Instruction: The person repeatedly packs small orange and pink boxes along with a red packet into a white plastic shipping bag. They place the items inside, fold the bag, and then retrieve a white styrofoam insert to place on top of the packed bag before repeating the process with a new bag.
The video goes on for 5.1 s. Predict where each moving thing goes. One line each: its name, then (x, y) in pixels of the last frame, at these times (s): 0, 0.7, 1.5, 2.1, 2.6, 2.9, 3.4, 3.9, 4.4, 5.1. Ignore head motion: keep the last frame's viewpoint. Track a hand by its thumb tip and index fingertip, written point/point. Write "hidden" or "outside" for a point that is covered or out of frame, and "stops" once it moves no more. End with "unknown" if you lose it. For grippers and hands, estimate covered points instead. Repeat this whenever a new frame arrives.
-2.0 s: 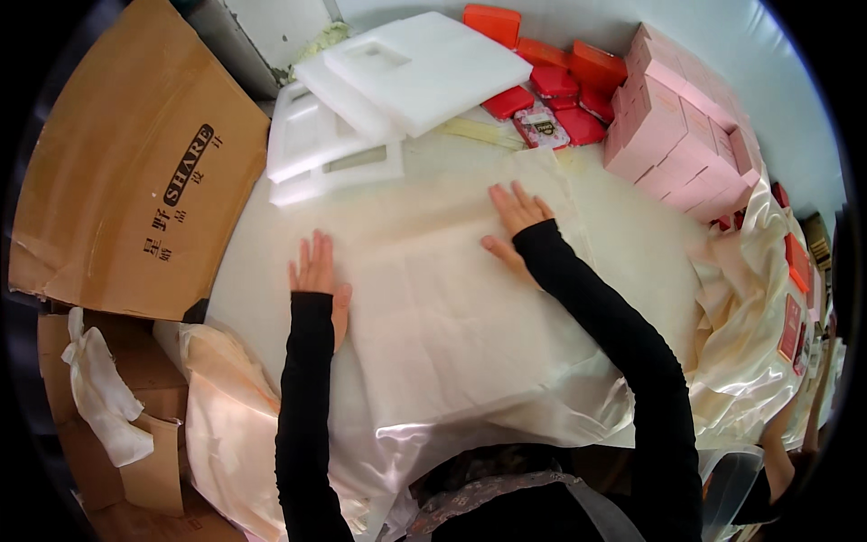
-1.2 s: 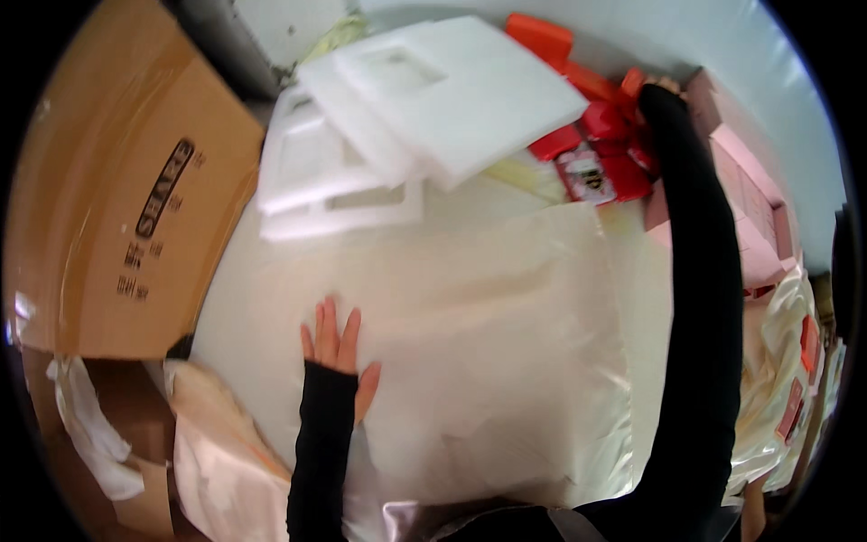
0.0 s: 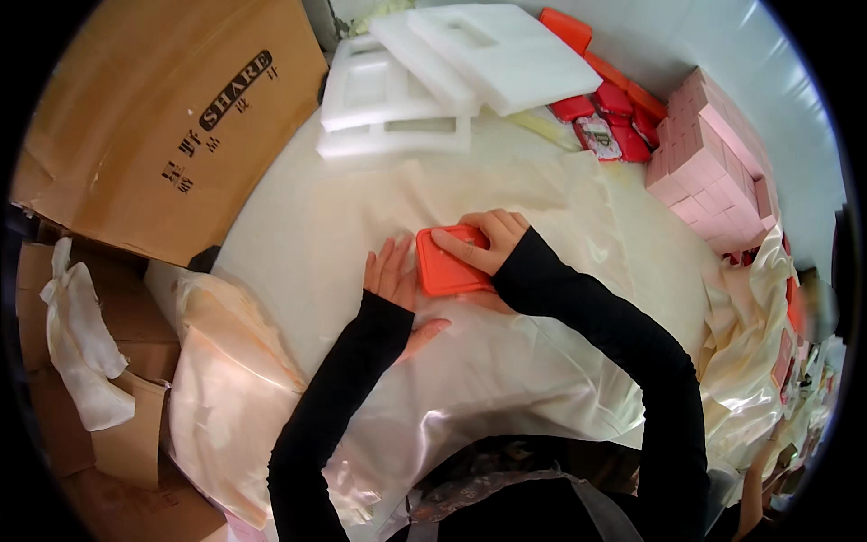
small pink box: hidden hidden (772, 189) (569, 274) (559, 266) stops
floral tin with red base: (597, 137) (597, 137) (597, 137) (597, 137) (597, 137) (597, 137) (585, 130) (560, 358) (551, 361) (556, 343)
left hand: (438, 315)/(425, 262) (403, 254)/(412, 231) (408, 295)/(400, 228) (518, 320)/(528, 284) (527, 300)/(522, 243) (527, 305)/(533, 236) (526, 296)/(536, 236) (510, 380)/(519, 347) (521, 391)/(531, 325) (534, 374)/(559, 321)
right hand: (465, 288)/(438, 235) (460, 288)/(437, 252) (741, 209)/(754, 179) (562, 301)/(564, 275) (544, 302)/(534, 238) (533, 304)/(542, 240) (570, 147)/(580, 136) (571, 362)/(567, 361) (549, 388)/(542, 338) (675, 249)/(675, 243)

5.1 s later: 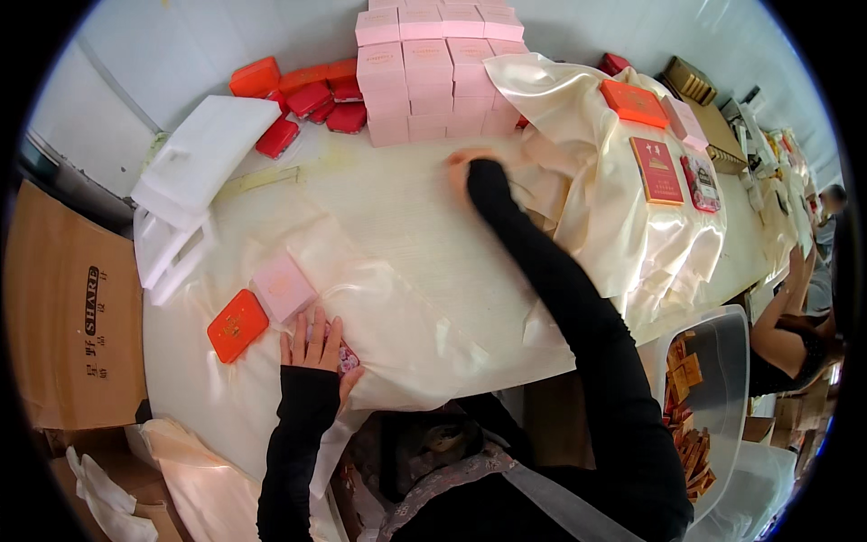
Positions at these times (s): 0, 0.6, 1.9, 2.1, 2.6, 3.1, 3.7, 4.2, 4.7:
red and gold packet: hidden hidden (371, 453) (287, 394) (292, 385) stops
left hand: (352, 375)/(333, 324) (340, 367)/(324, 319) (325, 444)/(347, 418) (279, 421)/(271, 401) (303, 420)/(264, 376) (296, 422)/(264, 376) (288, 417)/(267, 378) (257, 282)/(251, 274) (275, 328)/(257, 300)
right hand: (446, 170)/(446, 164) (503, 219)/(510, 189) (414, 461)/(390, 468) (334, 423)/(312, 422) (323, 407)/(292, 385) (319, 404)/(276, 370) (321, 406)/(285, 374) (272, 269)/(270, 243) (281, 320)/(268, 282)

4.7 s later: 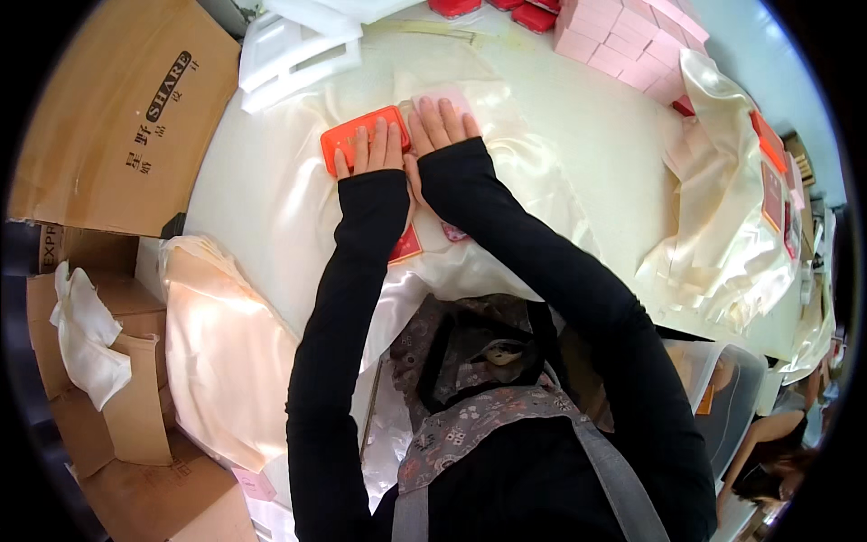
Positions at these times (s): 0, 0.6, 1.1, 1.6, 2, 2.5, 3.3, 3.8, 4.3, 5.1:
cream satin cloth: (427, 224) (553, 172) (774, 181) (756, 175) (744, 166) stops
orange tin: (364, 140) (548, 97) (784, 128) (773, 125) (786, 130) stops
small pink box: (443, 115) (659, 115) (816, 179) (808, 169) (819, 163) hidden hidden hidden hidden hidden
floral tin with red base: (457, 228) (625, 173) (805, 220) (804, 219) (812, 220) stops
red and gold packet: (402, 240) (545, 190) (781, 180) (777, 183) (794, 185) stops
white foam insert: outside outside outside outside outside (348, 145) (389, 187) stops
cream satin cloth: (228, 352) (228, 352) (228, 352) (228, 352) (228, 352) (228, 352) (230, 363) (232, 367) (226, 372) (140, 191)
left hand: (399, 164)/(392, 128) (427, 177)/(440, 174) (753, 139)/(738, 116) (729, 144)/(713, 109) (358, 18)/outside (238, 99)/(260, 16) (330, 424)/(314, 417) (328, 414)/(321, 410) (302, 412)/(296, 412) (55, 269)/(46, 254)
right hand: (413, 157)/(419, 112) (666, 181)/(658, 164) (807, 242)/(807, 228) (804, 267)/(808, 255) (765, 265)/(775, 247) (477, 147)/(478, 106) (348, 388)/(341, 383) (348, 395)/(347, 385) (319, 397)/(315, 383) outside

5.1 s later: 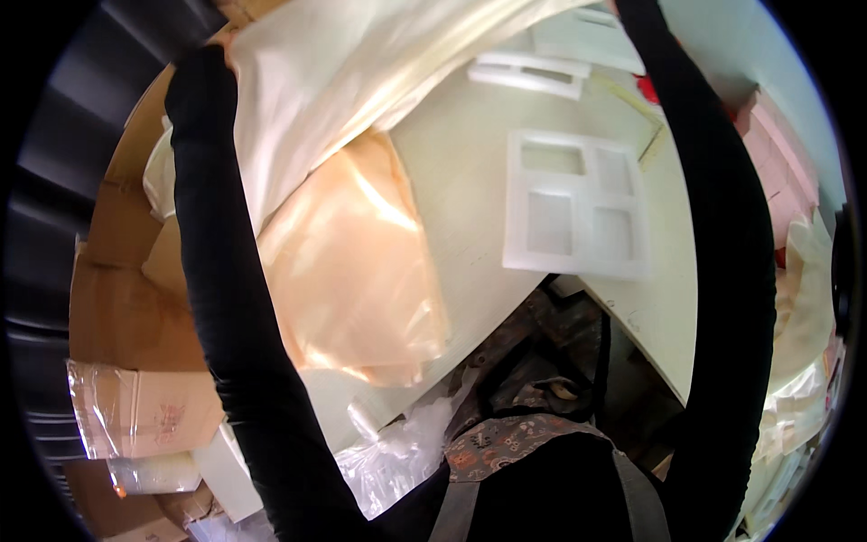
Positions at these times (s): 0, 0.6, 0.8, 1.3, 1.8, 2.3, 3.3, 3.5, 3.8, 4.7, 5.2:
cream satin cloth: (359, 68) (587, 174) (574, 211) (564, 210) (564, 222) (569, 209) (574, 220) (570, 227) stops
orange tin: (690, 75) (690, 75) (690, 75) (690, 75) (690, 75) (690, 75) (690, 75) (690, 75) (685, 77) (587, 141) (558, 138)
left hand: (230, 64)/(229, 46) (404, 213)/(424, 193) (412, 281)/(436, 264) (483, 204)/(482, 158) unknown
right hand: outside (711, 281)/(711, 276) (681, 337)/(683, 332) (638, 178)/(645, 161) (641, 201)/(662, 175) (593, 293)/(600, 237) (639, 284)/(663, 228) (663, 183)/(675, 152) (690, 83)/(693, 80) (596, 206)/(616, 145) (568, 176)/(550, 127)

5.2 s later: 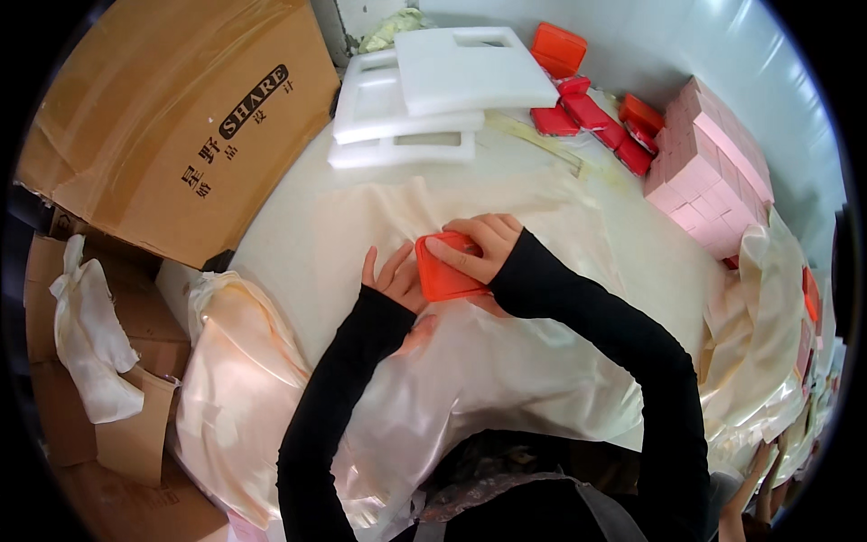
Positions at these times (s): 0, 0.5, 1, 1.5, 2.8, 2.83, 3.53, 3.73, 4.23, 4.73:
small pink box: hidden hidden hidden (710, 153) (538, 256) (537, 255) (533, 255) (540, 253) stops
floral tin with red base: (554, 121) (554, 121) (554, 121) (554, 121) (554, 121) (554, 121) (554, 121) (543, 117) (608, 185) (568, 353)
left hand: (426, 317)/(426, 282) (420, 285)/(408, 233) (423, 294)/(419, 236) (354, 259)/(345, 226) (510, 317)/(515, 286) (511, 317)/(515, 286) (511, 318)/(524, 270) (508, 317)/(521, 271) (518, 379)/(542, 338) (506, 387)/(517, 371)
right hand: (475, 290)/(442, 246) (460, 278)/(425, 246) (441, 305)/(425, 252) (667, 170)/(689, 138) (538, 290)/(531, 244) (538, 295)/(530, 244) (523, 273)/(524, 210) (541, 143)/(533, 113) (618, 180)/(607, 166) (566, 361)/(544, 332)

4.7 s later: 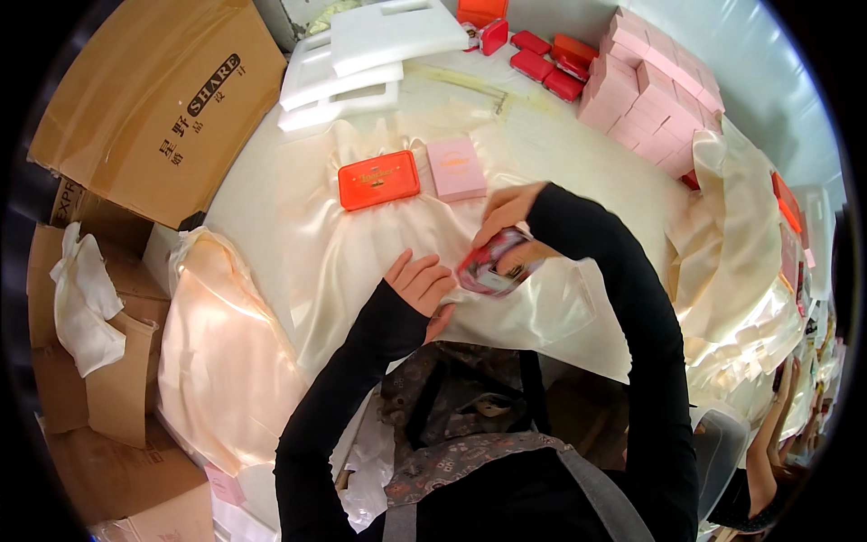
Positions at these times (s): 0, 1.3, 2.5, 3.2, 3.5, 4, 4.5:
floral tin with red base: (499, 262) (465, 245) (474, 242) stops
red and gold packet: hidden hidden (688, 458) (450, 297) (420, 276) (415, 289) (409, 282)
left hand: (444, 306)/(450, 286) (447, 282)/(439, 227) (346, 236)/(322, 199) (434, 347)/(423, 318) (390, 330)/(380, 291) (388, 319)/(376, 249) (386, 315)/(379, 249)
right hand: (496, 268)/(463, 236) (471, 289)/(448, 234) (698, 464)/(692, 460) (449, 329)/(428, 275) (430, 297)/(379, 261) (428, 305)/(391, 270) (433, 299)/(398, 251)

